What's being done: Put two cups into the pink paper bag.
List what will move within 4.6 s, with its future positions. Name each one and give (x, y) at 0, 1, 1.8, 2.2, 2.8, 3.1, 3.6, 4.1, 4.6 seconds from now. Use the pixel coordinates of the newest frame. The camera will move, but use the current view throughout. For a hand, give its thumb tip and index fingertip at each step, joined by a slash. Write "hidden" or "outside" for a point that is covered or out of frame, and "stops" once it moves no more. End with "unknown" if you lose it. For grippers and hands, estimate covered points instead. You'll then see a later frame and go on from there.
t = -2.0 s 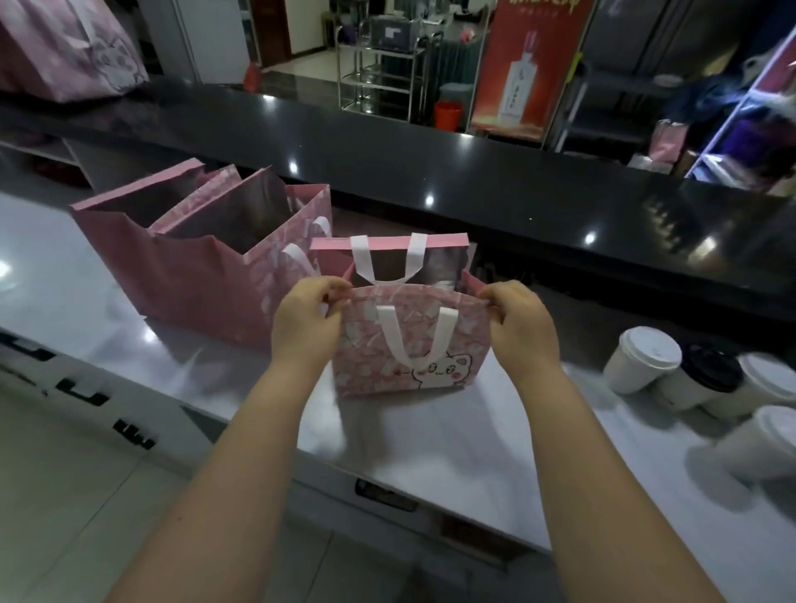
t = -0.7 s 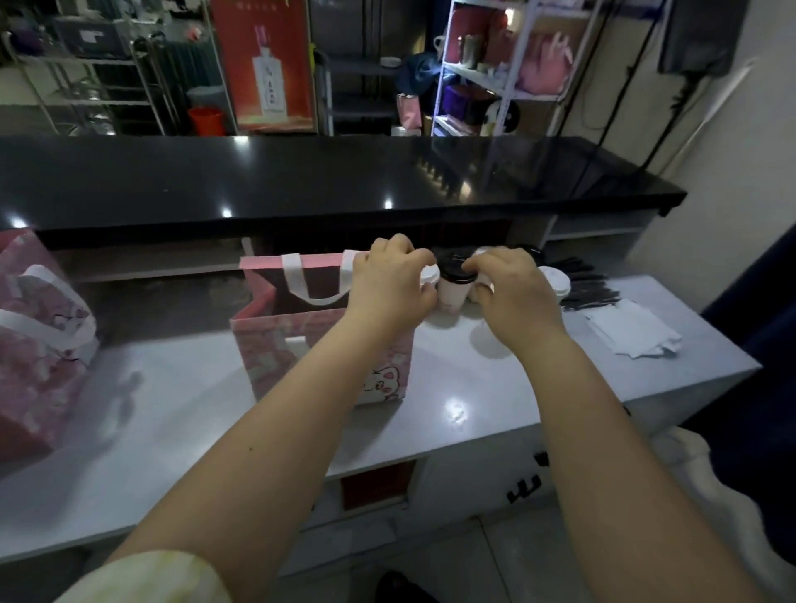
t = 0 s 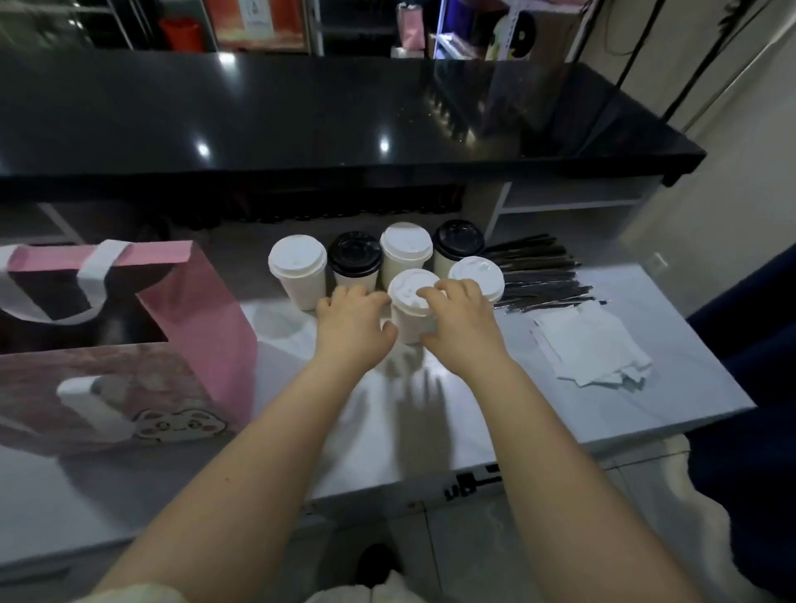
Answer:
pink paper bag with white handles and cat print: (118, 348) (118, 348) (119, 367) (138, 369) (137, 364) (119, 363) stops
white paper cup with white lid: (412, 305) (352, 235) outside outside (111, 349) (36, 360) (28, 367) (54, 377) hidden
left hand: (388, 320)/(387, 298) (294, 235)/(295, 201) outside outside outside outside outside outside outside
right hand: (423, 332)/(422, 292) (345, 262)/(341, 198) outside outside (103, 380)/(73, 306) (17, 380)/(7, 297) (10, 406)/outside (41, 413)/(12, 351) (17, 430)/outside

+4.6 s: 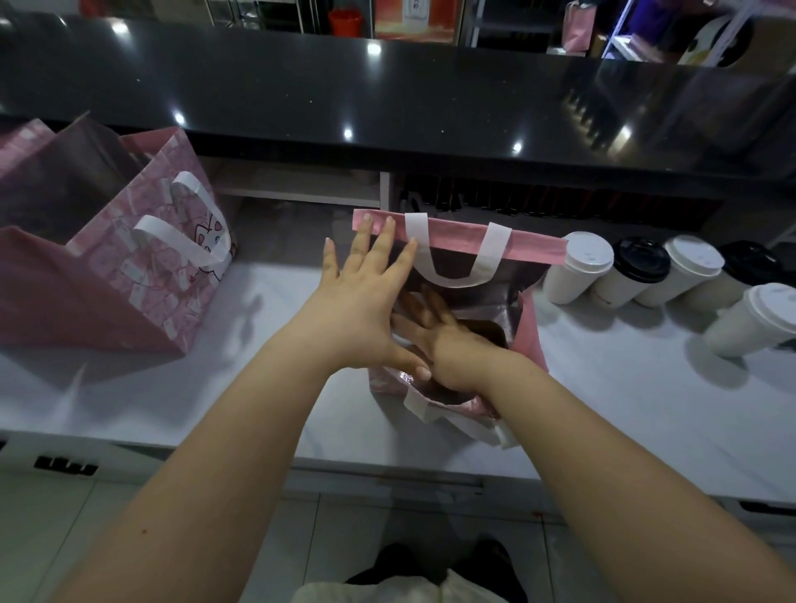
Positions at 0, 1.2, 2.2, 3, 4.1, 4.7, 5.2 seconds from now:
pink paper bag with white handles and cat print: (454, 326) (451, 311) (451, 311) (451, 311) (465, 313) (473, 314) (471, 319)
white paper cup with white lid: (754, 320) (754, 320) (727, 315) (654, 170) (509, 276) (491, 313) (486, 323)
left hand: (428, 370)/(414, 233) (793, 314)/(782, 293) (701, 323)/(694, 300) (564, 216)/(561, 171) (473, 353)/(475, 215) (480, 360)/(474, 225) (483, 365)/(475, 237)
right hand: (402, 360)/(381, 304) outside (732, 333)/(753, 290) (627, 214)/(663, 130) (505, 309)/(495, 226) (513, 326)/(485, 276) (507, 341)/(473, 283)

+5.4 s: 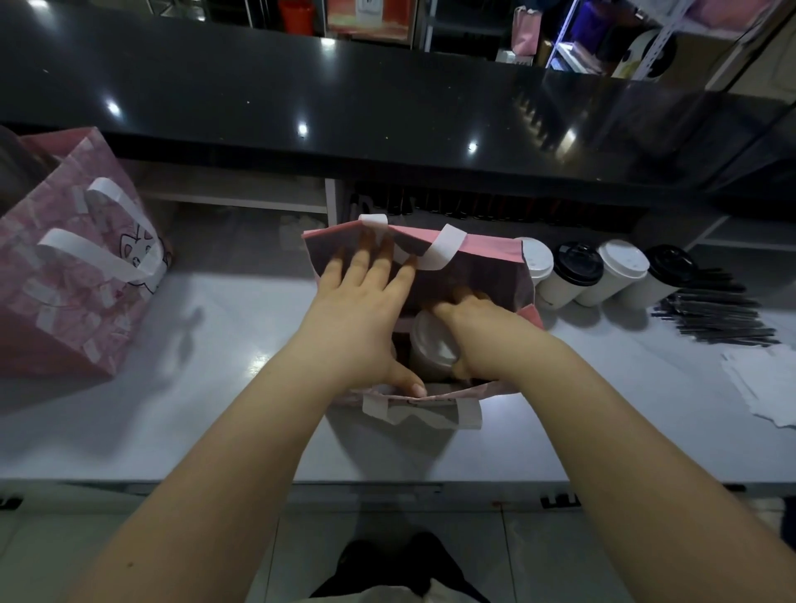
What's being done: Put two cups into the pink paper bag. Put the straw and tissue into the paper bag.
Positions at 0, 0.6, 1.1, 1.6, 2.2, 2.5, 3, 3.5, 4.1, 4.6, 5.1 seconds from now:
pink paper bag with white handles and cat print: (420, 323) (427, 331) (389, 323) stops
left hand: (425, 382)/(415, 252) (426, 393)/(418, 257) (420, 308)/(419, 248) (615, 301)/(606, 265) outside outside outside (737, 325)/(722, 312) (726, 316)/(716, 303) (724, 298)/(714, 285) (763, 295)/(754, 277)
right hand: (455, 363)/(424, 307) (422, 356)/(419, 302) (432, 333)/(417, 289) (642, 322)/(637, 295) outside outside outside (787, 337)/(771, 328) (722, 309)/(708, 293) (722, 292)/(713, 292) (759, 278)/(749, 275)

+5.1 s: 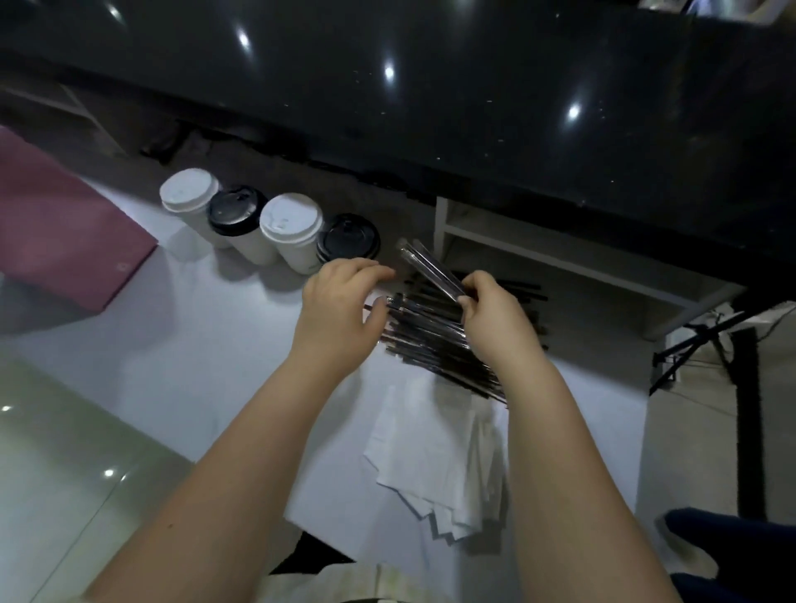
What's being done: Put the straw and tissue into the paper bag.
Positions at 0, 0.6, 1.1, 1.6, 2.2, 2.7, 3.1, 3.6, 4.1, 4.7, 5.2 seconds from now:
pink paper bag with white handles and cat print: (62, 230) (62, 230) (62, 230) (62, 230) (62, 230) (62, 230) (62, 230) (62, 230) (62, 230) (116, 230) (151, 237)
black wrapped straws: (435, 274) (225, 289) (419, 286) (466, 299) (451, 279) (162, 318) outside outside outside outside hidden
left hand: (379, 302)/(386, 276) (148, 356)/(152, 324) (350, 321)/(361, 294) (416, 316)/(426, 293) (381, 301)/(394, 276) (119, 364)/(127, 330) outside outside outside outside outside
right hand: (463, 292)/(458, 286) (239, 305)/(250, 320) (437, 305)/(440, 310) (468, 311)/(477, 309) (453, 292)/(457, 282) (174, 335)/(179, 333) outside outside outside outside outside

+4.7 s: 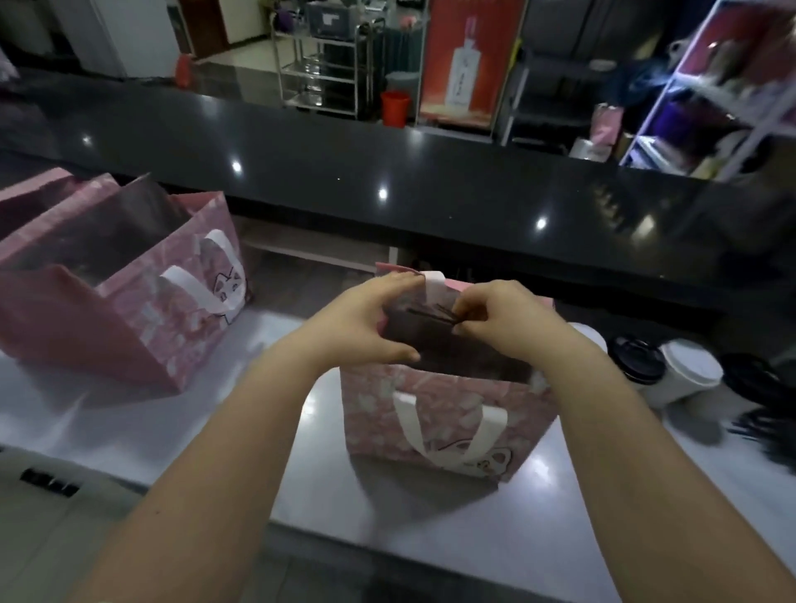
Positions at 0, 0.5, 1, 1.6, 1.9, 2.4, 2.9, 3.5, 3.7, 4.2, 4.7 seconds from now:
left hand: (415, 354)/(425, 272) (435, 339)/(447, 308) (646, 455)/(649, 416) outside outside outside outside outside outside outside outside
right hand: (453, 329)/(449, 322) (472, 348)/(460, 335) (708, 491)/(696, 465) outside outside outside outside outside outside outside outside

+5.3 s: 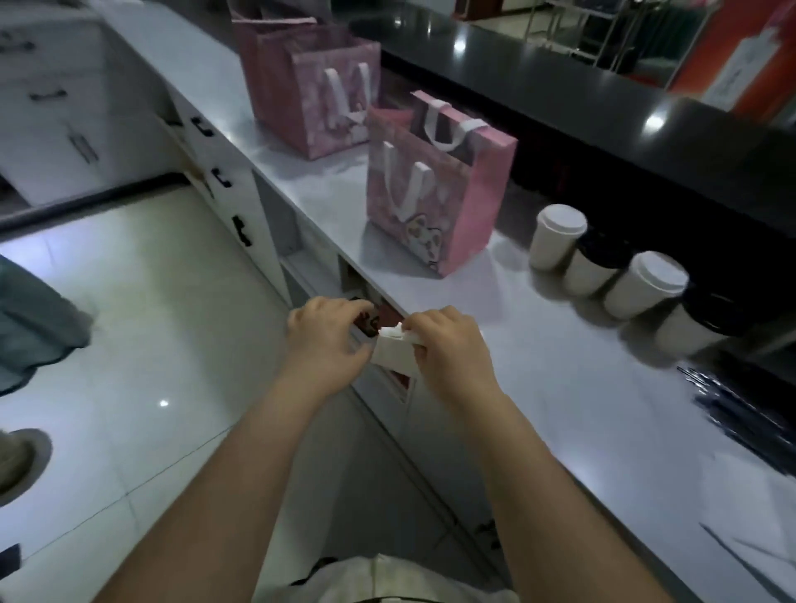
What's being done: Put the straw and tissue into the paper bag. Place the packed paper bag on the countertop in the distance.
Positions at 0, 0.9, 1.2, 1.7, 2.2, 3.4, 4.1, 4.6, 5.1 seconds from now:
pink paper bag with white handles and cat print: (435, 187) (435, 187) (435, 187) (427, 175) (421, 161) (409, 142) (410, 154) (417, 160) (421, 166)
white tissue: (396, 349) (345, 98) (406, 45) (430, 81) (429, 121) (412, 127) hidden hidden hidden
left hand: (371, 340)/(371, 303) (324, 131)/(326, 108) (384, 82)/(388, 73) (424, 122)/(452, 92) (422, 129)/(453, 83) (383, 91)/(396, 96) (390, 137)/(394, 129) (408, 128)/(412, 131) (409, 122)/(412, 116)
right hand: (427, 349)/(412, 333) (373, 102)/(365, 83) (433, 50)/(430, 29) (449, 94)/(447, 76) (442, 135)/(442, 117) (488, 146)/(497, 145) (463, 172)/(460, 159) (478, 172)/(477, 148) (486, 177)/(492, 169)

